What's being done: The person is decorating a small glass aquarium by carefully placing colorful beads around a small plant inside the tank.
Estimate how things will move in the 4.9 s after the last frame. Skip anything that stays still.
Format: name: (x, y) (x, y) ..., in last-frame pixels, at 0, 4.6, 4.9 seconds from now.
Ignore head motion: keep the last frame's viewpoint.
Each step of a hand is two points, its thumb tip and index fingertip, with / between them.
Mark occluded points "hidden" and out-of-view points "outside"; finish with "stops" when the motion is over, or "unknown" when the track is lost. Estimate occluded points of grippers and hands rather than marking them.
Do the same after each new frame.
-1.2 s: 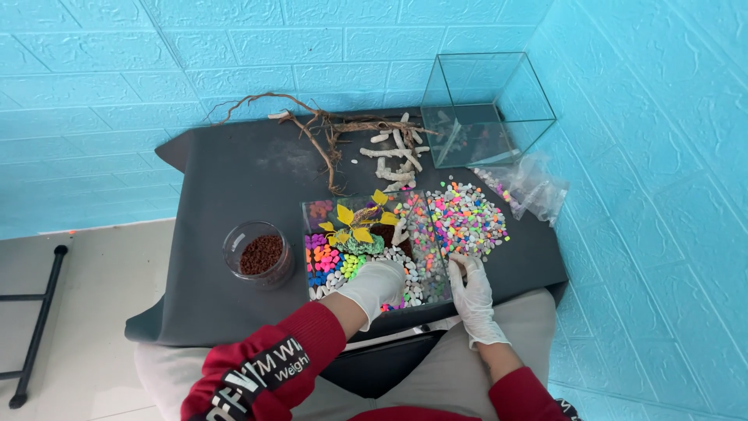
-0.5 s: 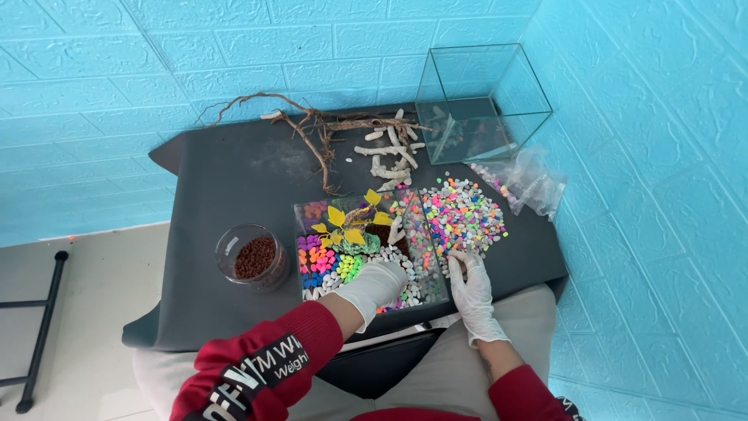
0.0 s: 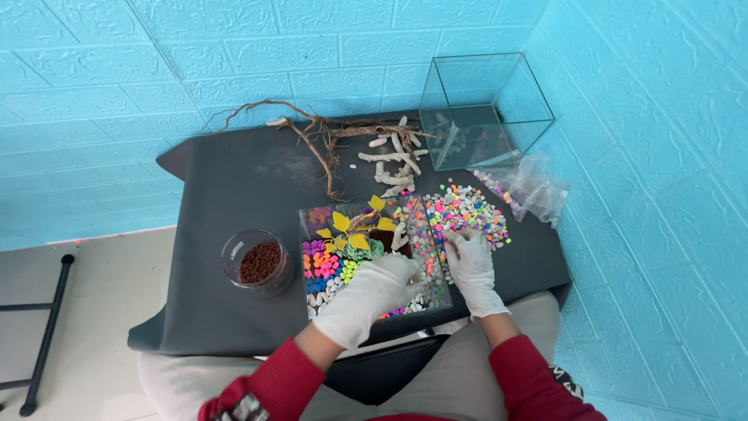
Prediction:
left hand: (419, 286)/(412, 284) (313, 276)/(302, 248) (314, 277)/(303, 247)
right hand: (447, 242)/(445, 234) (394, 281)/(391, 275) (402, 285)/(400, 275)

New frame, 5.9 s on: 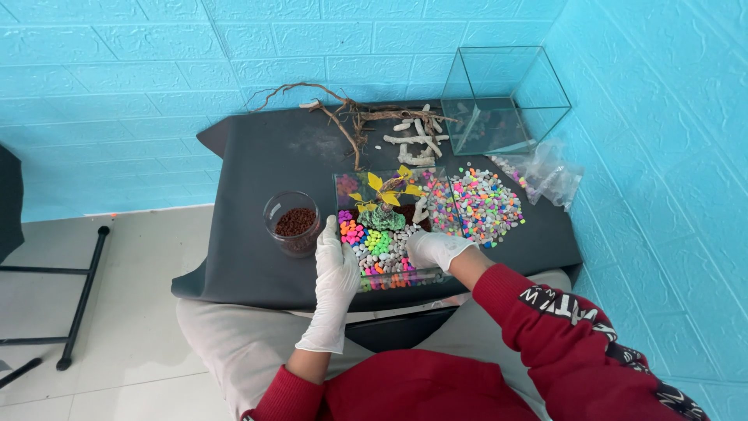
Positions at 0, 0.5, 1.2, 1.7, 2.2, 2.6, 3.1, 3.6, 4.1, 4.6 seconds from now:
small white pebble: hidden hidden hidden hidden hidden hidden (472, 246) (483, 213) hidden hidden
right hand: (410, 267)/(421, 260) (426, 251)/(428, 242) (503, 230)/(500, 222) (493, 233)/(495, 227) (506, 212)/(506, 206) (479, 236)/(475, 227) (474, 254)/(469, 248) (480, 223)/(479, 216) (407, 262)/(405, 262) (409, 264)/(414, 260)

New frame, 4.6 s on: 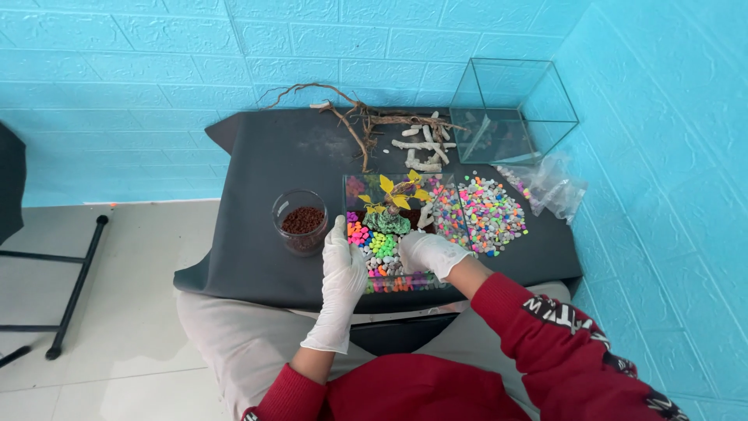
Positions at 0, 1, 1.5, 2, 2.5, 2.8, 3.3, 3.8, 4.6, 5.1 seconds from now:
right hand: (409, 270)/(414, 266) (435, 276)/(431, 260) (446, 268)/(440, 245) (459, 234)/(459, 228) (472, 268)/(473, 261) (471, 267)/(471, 260) (432, 269)/(431, 262) (430, 273)/(430, 251) (430, 281)/(435, 257) (424, 247)/(426, 245)

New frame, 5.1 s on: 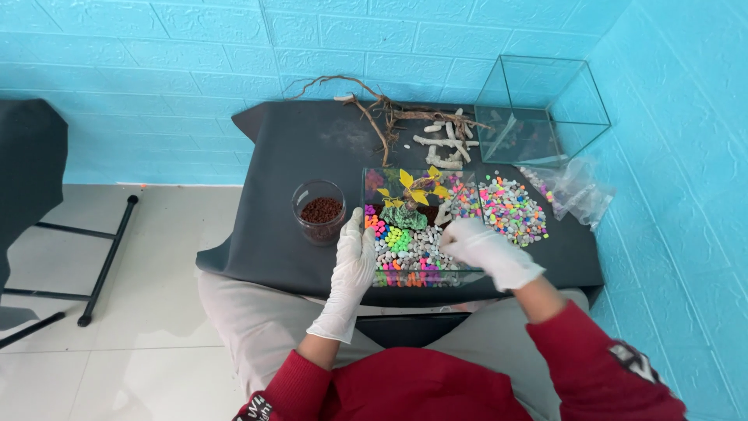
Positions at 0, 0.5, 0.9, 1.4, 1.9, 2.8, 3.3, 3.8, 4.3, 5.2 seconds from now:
small white pebble: hidden hidden (496, 256) (512, 228) hidden hidden hidden hidden hidden hidden
right hand: (442, 247)/(444, 245) (515, 251)/(515, 244) (492, 262)/(496, 257) (507, 234)/(509, 231) (440, 273)/(449, 260) (442, 274)/(451, 261) (455, 245)/(453, 239) (482, 270)/(480, 260) (482, 264)/(481, 257) (443, 266)/(441, 260)

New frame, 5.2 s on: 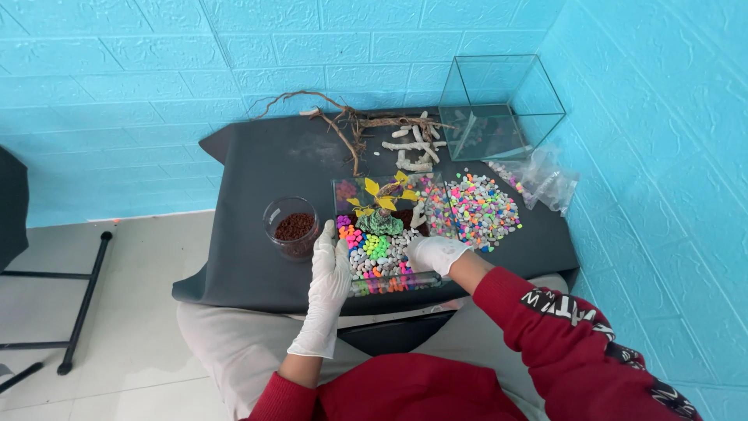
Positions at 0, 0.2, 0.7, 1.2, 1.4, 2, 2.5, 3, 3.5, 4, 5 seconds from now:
small white pebble: hidden hidden hidden hidden hidden hidden hidden hidden (496, 243) (515, 204) hidden
right hand: (423, 265)/(421, 259) (426, 267)/(424, 260) (426, 265)/(426, 257) (416, 263)/(413, 257) (444, 232)/(437, 221) (448, 271)/(457, 260) (450, 267)/(459, 251) (468, 247)/(471, 244) (495, 249)/(499, 243) (510, 208)/(512, 205) (424, 270)/(432, 263)

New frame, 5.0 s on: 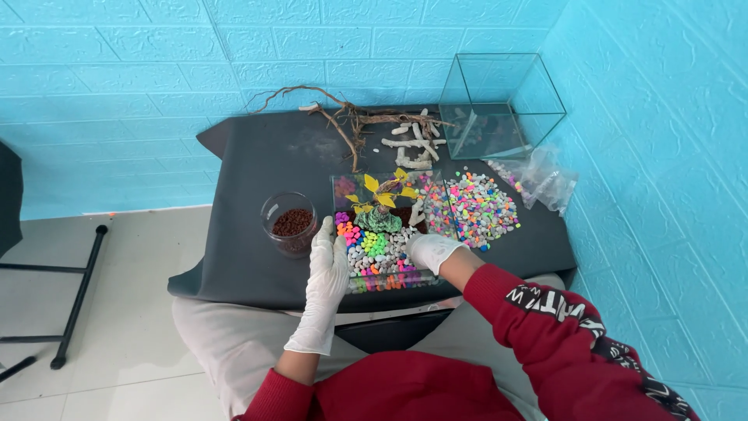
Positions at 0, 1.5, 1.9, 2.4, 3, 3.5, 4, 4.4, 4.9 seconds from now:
small white pebble: hidden hidden hidden hidden (459, 247) (477, 218) hidden hidden hidden
right hand: (421, 270)/(429, 263) (474, 253)/(472, 245) (458, 263)/(457, 256) (458, 263)/(458, 254) (452, 254)/(452, 247) (472, 223)/(474, 221) (385, 265)/(385, 264) (378, 273)/(379, 270) (380, 267)/(384, 260)

